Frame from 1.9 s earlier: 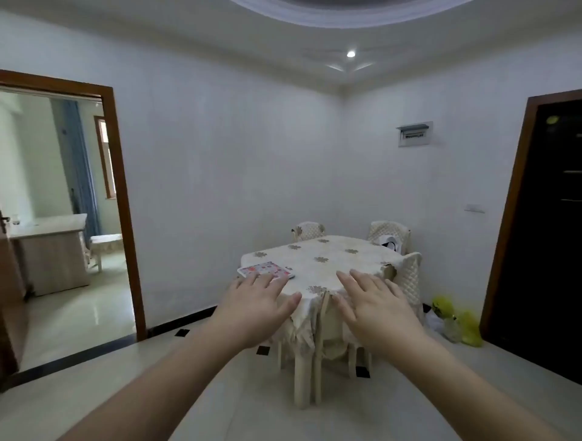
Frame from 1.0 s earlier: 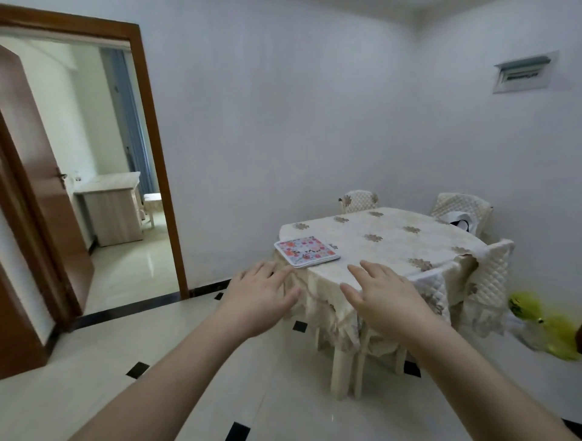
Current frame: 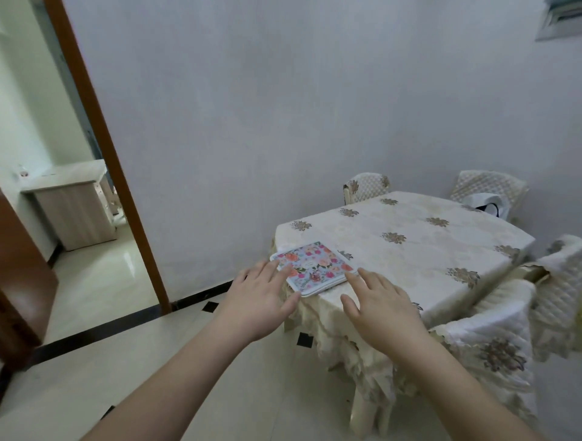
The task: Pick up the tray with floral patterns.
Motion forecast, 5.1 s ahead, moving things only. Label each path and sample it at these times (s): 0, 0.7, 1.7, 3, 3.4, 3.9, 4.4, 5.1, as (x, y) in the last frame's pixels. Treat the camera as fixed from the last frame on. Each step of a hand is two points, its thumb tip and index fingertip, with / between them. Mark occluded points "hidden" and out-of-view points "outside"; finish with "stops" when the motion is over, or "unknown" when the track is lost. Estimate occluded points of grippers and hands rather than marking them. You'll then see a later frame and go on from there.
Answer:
blue tray with pink flowers: (315, 266) (315, 266) (315, 266) (315, 266) (310, 265) (307, 258) (306, 253) (331, 240)
left hand: (297, 288)/(290, 259) (285, 243)/(283, 227) (305, 246)/(308, 236) (297, 258)/(306, 255) (297, 258)/(305, 253) (297, 247)/(305, 239) (296, 242)/(306, 232) (320, 231)/(331, 216)
right hand: (343, 289)/(346, 264) (307, 239)/(315, 228) (317, 255)/(324, 249) (307, 273)/(325, 272) (309, 278)/(332, 277) (319, 269)/(334, 271) (316, 262)/(332, 261) (337, 250)/(358, 244)

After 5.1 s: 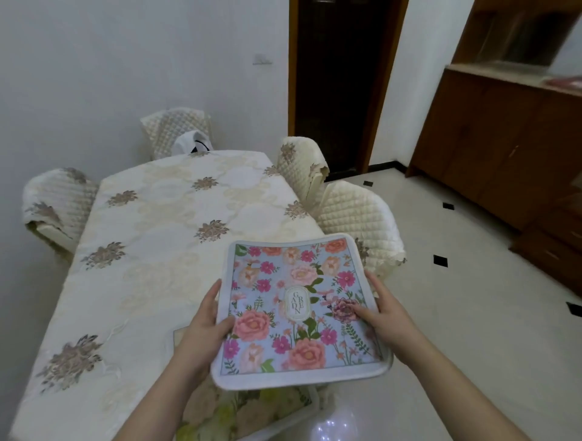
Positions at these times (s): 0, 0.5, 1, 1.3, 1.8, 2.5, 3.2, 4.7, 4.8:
blue tray with pink flowers: (296, 304) (416, 260) (449, 234) (445, 208) (464, 189) (433, 176) (349, 173) (312, 244) (309, 247)
left hand: (238, 317)/(222, 279) (361, 262)/(349, 228) (400, 232)/(397, 203) (399, 207)/(392, 180) (421, 185)/(418, 161) (407, 180)/(395, 161) (329, 187)/(310, 174) (331, 264)/(322, 275) (329, 269)/(319, 280)
right hand: (347, 303)/(358, 266) (478, 273)/(489, 244) (509, 246)/(516, 222) (499, 218)/(507, 197) (512, 199)/(521, 180) (471, 177)/(469, 159) (379, 164)/(374, 145) (312, 213)/(298, 214) (308, 216)/(297, 216)

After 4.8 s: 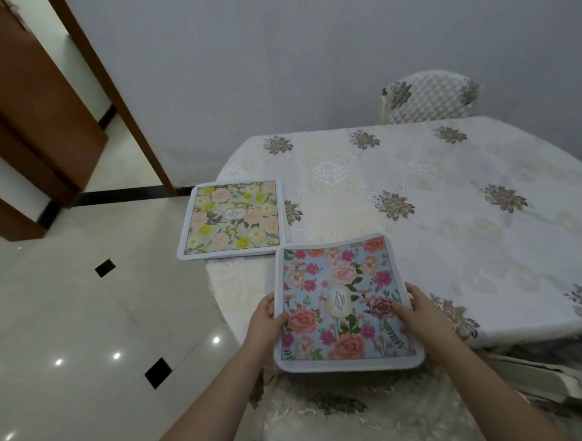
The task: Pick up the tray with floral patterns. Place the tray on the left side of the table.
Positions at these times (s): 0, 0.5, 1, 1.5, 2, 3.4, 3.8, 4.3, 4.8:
blue tray with pink flowers: (339, 301) (352, 290) stops
left hand: (289, 310)/(280, 294) (305, 302)/(292, 285) (309, 300)/(294, 285) (299, 293)/(286, 280) (330, 257)/(328, 241) (335, 258)/(328, 238) (335, 258)/(329, 238) (333, 274)/(325, 253) (318, 301)/(308, 278)
right hand: (386, 299)/(392, 286) (406, 285)/(399, 275) (407, 287)/(406, 277) (413, 282)/(412, 273) (343, 252)/(342, 236) (363, 257)/(371, 237) (377, 271)/(386, 251) stops

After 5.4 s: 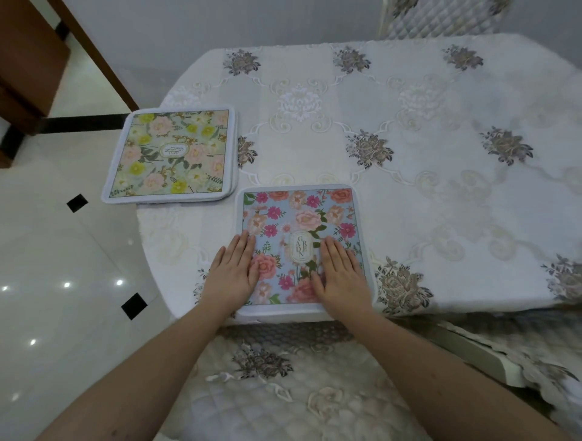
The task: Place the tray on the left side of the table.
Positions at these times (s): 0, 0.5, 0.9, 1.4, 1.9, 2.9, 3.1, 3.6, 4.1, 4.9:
left hand: (256, 261)/(249, 235) (298, 257)/(290, 228) (315, 281)/(315, 253) (261, 297)/(255, 266) (241, 331)/(234, 299) outside outside outside outside outside
right hand: (313, 270)/(325, 241) (329, 279)/(340, 243) (330, 278)/(339, 244) (324, 276)/(337, 244) (305, 328)/(321, 293) outside outside outside outside outside

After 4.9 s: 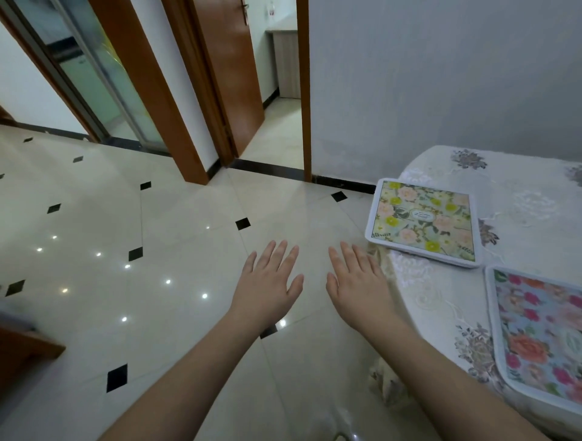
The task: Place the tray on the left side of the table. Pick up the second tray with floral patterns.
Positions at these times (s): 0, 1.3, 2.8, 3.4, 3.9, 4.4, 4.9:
left hand: (300, 271)/(295, 241) (285, 168)/(288, 153) (409, 183)/(427, 183) (408, 198)/(427, 205) (411, 200)/(431, 197) (408, 198)/(428, 192) (406, 194)/(430, 186)
right hand: (330, 270)/(333, 243) (295, 173)/(302, 159) (410, 194)/(432, 199) (400, 221)/(423, 230) (404, 232)/(425, 238) (405, 232)/(426, 241) (405, 234)/(431, 248)

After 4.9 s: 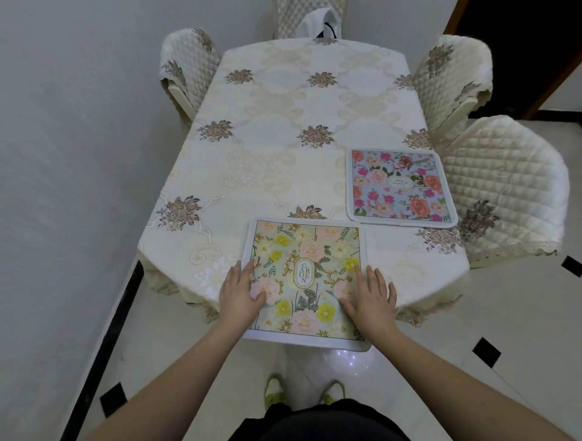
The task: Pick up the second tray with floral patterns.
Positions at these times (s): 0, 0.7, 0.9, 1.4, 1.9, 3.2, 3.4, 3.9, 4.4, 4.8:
green tray with yellow and peach flowers: (305, 274) (303, 282) (302, 283) (293, 278) (276, 315) outside outside (13, 287) (13, 246) (4, 219)
left hand: (263, 291)/(250, 260) (254, 275)/(242, 250) (251, 276)/(243, 247) (235, 274)/(227, 244) (205, 328)/(191, 295) outside outside outside outside outside
right hand: (341, 294)/(358, 265) (346, 284)/(368, 261) (352, 290)/(374, 263) (349, 286)/(368, 256) (340, 311)/(352, 273) (9, 396)/outside (40, 349)/(38, 307) (72, 256)/(78, 223) (65, 224)/(75, 196) (48, 206)/(64, 180)

